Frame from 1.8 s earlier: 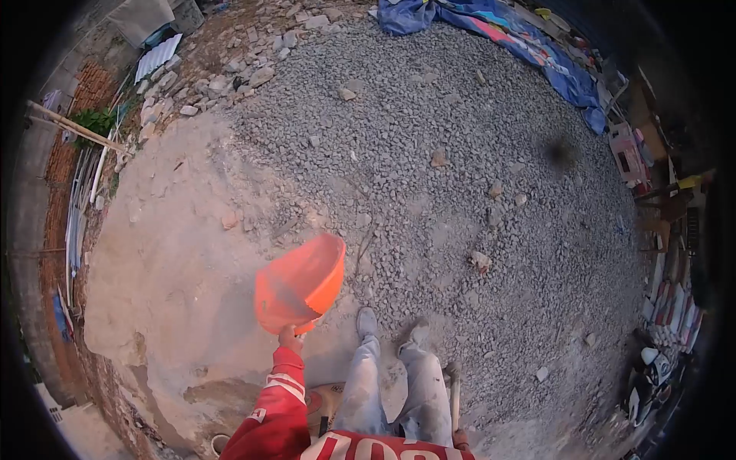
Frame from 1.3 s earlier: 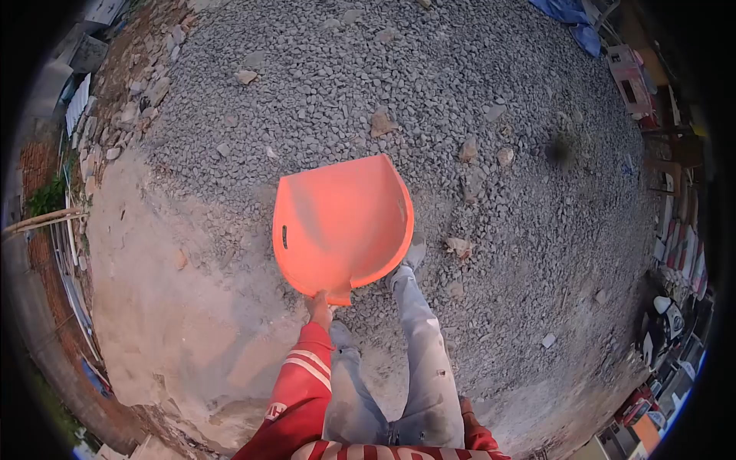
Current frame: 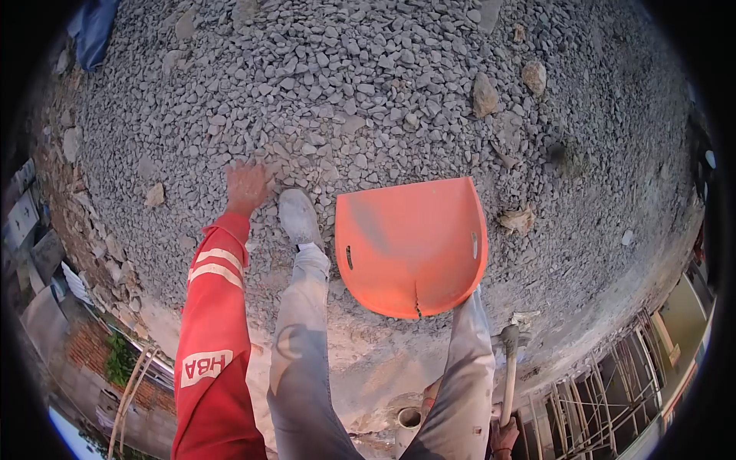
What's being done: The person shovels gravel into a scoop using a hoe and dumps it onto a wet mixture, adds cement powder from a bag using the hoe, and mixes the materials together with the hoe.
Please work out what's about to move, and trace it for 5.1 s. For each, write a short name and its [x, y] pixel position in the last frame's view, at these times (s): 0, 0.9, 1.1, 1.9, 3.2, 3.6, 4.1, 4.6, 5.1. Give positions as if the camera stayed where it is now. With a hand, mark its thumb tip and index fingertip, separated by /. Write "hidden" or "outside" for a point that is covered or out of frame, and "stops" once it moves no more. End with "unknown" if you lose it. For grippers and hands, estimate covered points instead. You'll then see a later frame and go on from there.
wooden-handled hoe: [509, 370] [525, 348] [533, 341] outside outside outside [445, 157] [397, 16] [402, 33]
left hand: [270, 185]/[260, 168] [337, 142]/[345, 129] [267, 172]/[263, 153] unknown
right hand: [495, 421]/[506, 422] [515, 404]/[529, 401] [522, 402]/[535, 396] [358, 309]/[395, 248] [440, 114]/[463, 80] [383, 74]/[399, 58] [438, 367]/[449, 345] [409, 270]/[416, 251] [405, 245]/[413, 224]

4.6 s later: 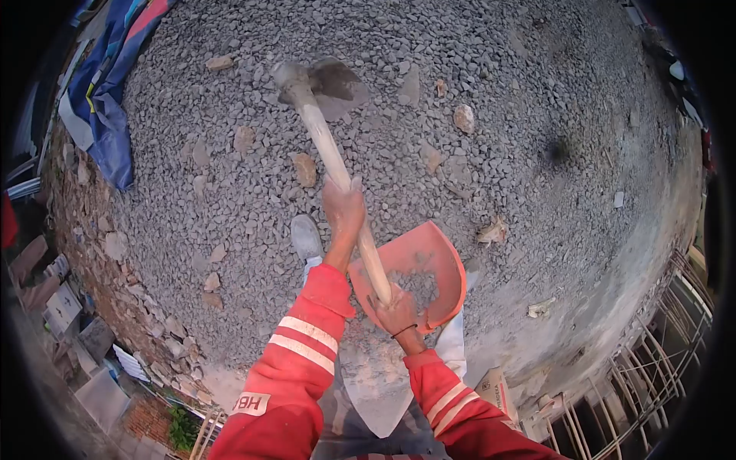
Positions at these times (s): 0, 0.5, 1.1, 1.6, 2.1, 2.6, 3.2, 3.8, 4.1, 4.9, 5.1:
wooden-handled hoe: [338, 175] [345, 177] [428, 284] [474, 258] [468, 257] [470, 258] [472, 255] [354, 151] [292, 149] [401, 313] [395, 270]
load of gray gravel: [414, 289] [414, 289] [422, 286] [407, 284] [407, 284] [407, 284] [407, 284] [407, 284] [407, 284] [422, 288] [433, 291]
pointed tan rock: [431, 158] [431, 158] [431, 158] [432, 157] hidden hidden [558, 84] stops
gray-beige rock: hidden hidden [350, 228] [350, 228] [350, 228] [329, 227] [193, 271] stops
left hand: [358, 183]/[344, 183] [355, 171]/[338, 171] [434, 302]/[427, 301] [442, 169]/[452, 163] [454, 168]/[454, 146] [329, 233]/[337, 218] [307, 190]/[316, 170] [336, 132]/[312, 120] [301, 150]/[292, 148] [413, 322]/[403, 321] [421, 297]/[417, 295]
right hand: [379, 296]/[382, 286] [373, 285]/[377, 274] [416, 402]/[422, 398] [456, 343]/[461, 342] [451, 346]/[454, 340] [445, 344]/[449, 342] [445, 348]/[450, 345] [341, 279]/[346, 277] [292, 239]/[286, 239] [419, 403]/[421, 400] [421, 374]/[424, 367]

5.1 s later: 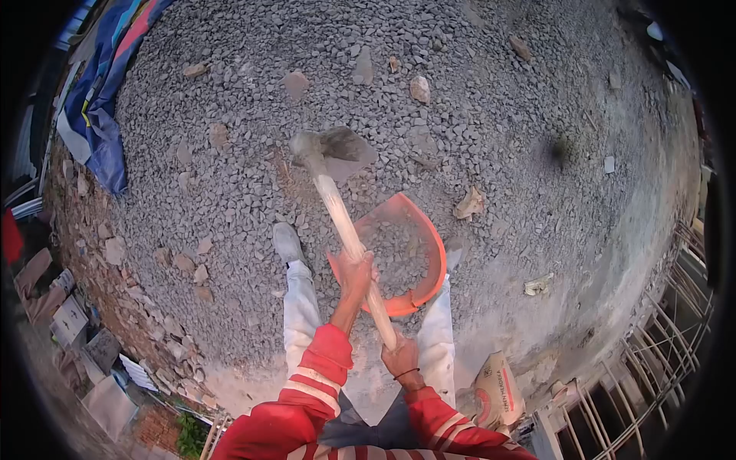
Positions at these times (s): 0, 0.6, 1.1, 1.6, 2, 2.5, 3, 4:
wooden-handled hoe: [345, 228] [348, 222] [371, 294] [215, 211] [276, 276] [361, 311] [308, 217] [328, 351]
left hand: [370, 251]/[366, 251] [356, 216]/[353, 220] [388, 291]/[383, 294] [220, 201]/[216, 206] [274, 261]/[275, 264] [375, 307]/[374, 311] [319, 209]/[310, 212] [321, 337]/[322, 339]
right hand: [387, 343]/[391, 335] [383, 307]/[386, 297] [441, 375]/[443, 359] [267, 271]/[265, 260] [341, 303]/[341, 299] [437, 369]/[437, 358] [352, 282]/[354, 267] [401, 281]/[402, 271]

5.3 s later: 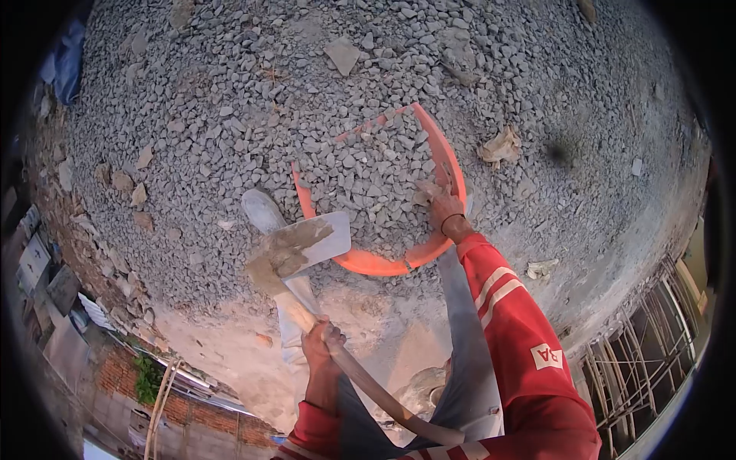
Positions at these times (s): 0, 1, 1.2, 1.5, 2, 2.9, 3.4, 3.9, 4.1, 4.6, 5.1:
wooden-handled hoe: [325, 340] [266, 328] [160, 245] [115, 140] [169, 182] [153, 110] [218, 171] [376, 241] [428, 292] [392, 88] [453, 81]
load of gray gravel: [374, 184] [374, 184] [374, 184] [374, 184] [374, 184] [374, 184] [374, 184] [373, 197] [374, 211] [363, 202] [371, 188]
left hand: [325, 319]/[324, 320] [273, 300]/[268, 302] [155, 224]/[157, 231] [110, 139]/[106, 143] [184, 171]/[183, 176] [163, 106]/[154, 109] [243, 161]/[245, 169] [407, 242]/[381, 239] [452, 299]/[420, 287] [341, 229]/[324, 220] [318, 221]/[308, 225]
right hand: [436, 210]/[428, 192] [450, 322]/[489, 256] [276, 368]/[290, 342] [128, 222]/[138, 231] [189, 284]/[194, 287] [152, 218]/[152, 219] [261, 289]/[267, 289] [415, 377]/[419, 379] [455, 406]/[459, 407] [483, 181]/[497, 159] [438, 159]/[442, 173]

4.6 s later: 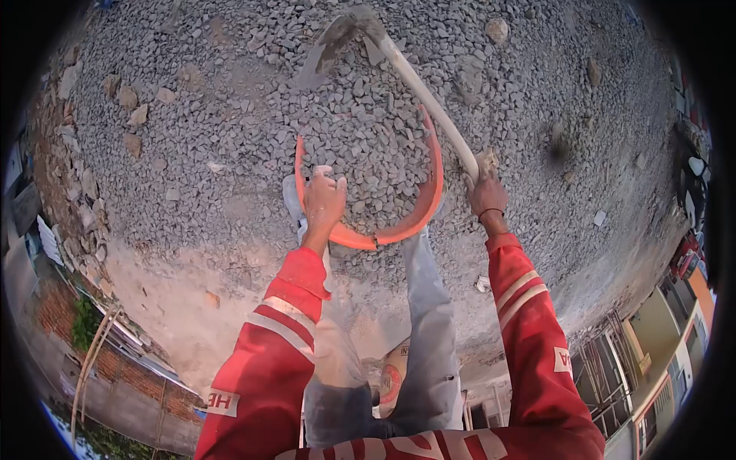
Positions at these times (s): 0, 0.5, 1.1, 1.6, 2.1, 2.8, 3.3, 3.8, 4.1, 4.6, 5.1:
orange plastic scoop: [370, 182] [366, 177] [379, 184] [426, 233] outside [508, 454] [487, 446] [477, 446] [466, 440] [454, 416] [460, 391]
wooden-handled hoe: [416, 85] [448, 96] stops
load of gray gravel: [368, 164] [363, 166] [379, 173] [408, 216] outside [510, 453] [488, 439] [476, 436] [464, 431] [454, 410] [458, 387]
left hand: [343, 181]/[329, 172] [306, 183]/[294, 185] [324, 162]/[323, 167] [355, 239]/[350, 242] outside [542, 449]/[544, 448] [513, 442]/[515, 440] [494, 445]/[497, 441] [479, 440]/[482, 435] [466, 412]/[469, 408] [463, 390]/[467, 387]
right hand: [466, 176]/[480, 163] [429, 155]/[427, 169] [437, 183]/[432, 196] [490, 251]/[470, 260] outside outside [463, 459]/[453, 456] [456, 456]/[448, 452] [446, 452]/[441, 447] [436, 426]/[433, 422] [444, 393]/[444, 389]

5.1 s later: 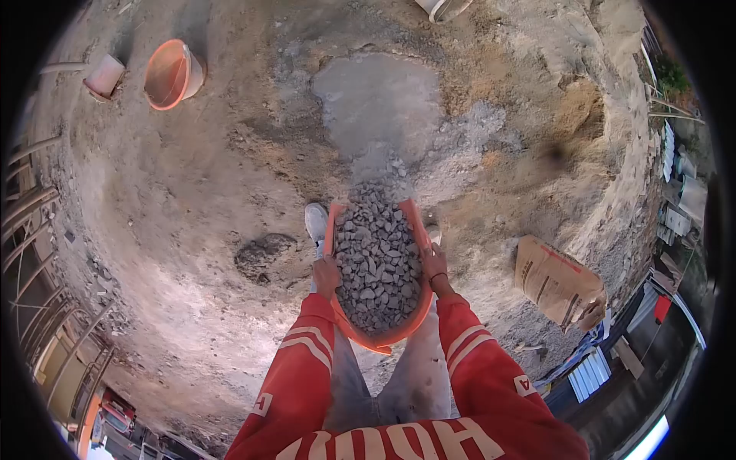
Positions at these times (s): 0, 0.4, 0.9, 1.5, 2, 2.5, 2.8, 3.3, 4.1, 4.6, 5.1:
orange plastic scoop: [377, 274] [300, 211] [299, 227] [527, 313] [483, 410] [384, 428] [431, 430] [554, 400] [573, 310] [580, 329] [571, 355]
wooden-handled hoe: [530, 347] [530, 347] [530, 347] [530, 347] [530, 347] [530, 347] [530, 347] [530, 347] [531, 346] [544, 355] [543, 374]
load of gray gravel: [376, 262] [302, 193] [292, 85] [320, 106] [320, 106] hidden hidden hidden hidden hidden hidden
left hand: [327, 254]/[327, 265] [249, 181]/[249, 181] [228, 198]/[230, 204] [309, 334]/[298, 328] [460, 325]/[451, 316] [559, 349]/[556, 344] [544, 384]/[542, 381] [575, 386]/[572, 380] [576, 322]/[573, 319] [587, 337]/[585, 334] [584, 353]/[584, 348]
right hand: [426, 246]/[427, 247] [354, 174]/[359, 178] [376, 186]/[370, 197] [552, 332]/[548, 333] [457, 429]/[453, 430] [387, 426]/[383, 425] [425, 439]/[420, 438] [542, 417]/[541, 416] [533, 346]/[528, 350] [545, 360]/[542, 361] [546, 376]/[543, 377]

